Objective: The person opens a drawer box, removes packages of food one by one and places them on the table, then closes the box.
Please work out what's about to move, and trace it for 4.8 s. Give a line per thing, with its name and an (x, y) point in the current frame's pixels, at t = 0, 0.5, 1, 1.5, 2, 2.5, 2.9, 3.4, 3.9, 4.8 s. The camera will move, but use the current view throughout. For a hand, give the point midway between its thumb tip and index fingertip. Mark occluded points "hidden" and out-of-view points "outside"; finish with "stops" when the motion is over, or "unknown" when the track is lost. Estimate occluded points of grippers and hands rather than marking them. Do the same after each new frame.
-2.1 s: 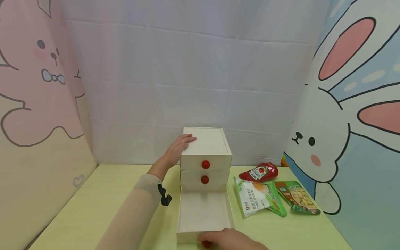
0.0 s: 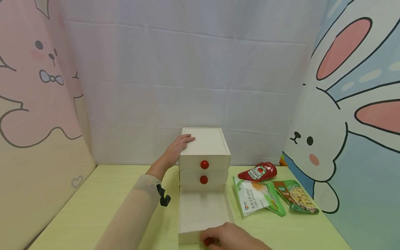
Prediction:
white drawer with red knob: (205, 217) (204, 215) (203, 211) (203, 205) (202, 202) (202, 200) (202, 198) (202, 195) (201, 193) (201, 190)
right hand: (202, 247) (201, 244) (200, 239) (200, 227) (199, 221) (198, 215) (198, 211) (198, 205) (199, 198) (199, 195)

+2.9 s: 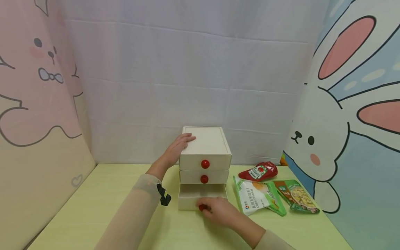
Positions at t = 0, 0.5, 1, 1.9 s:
right hand: (199, 211) (198, 205) (199, 198) (199, 194)

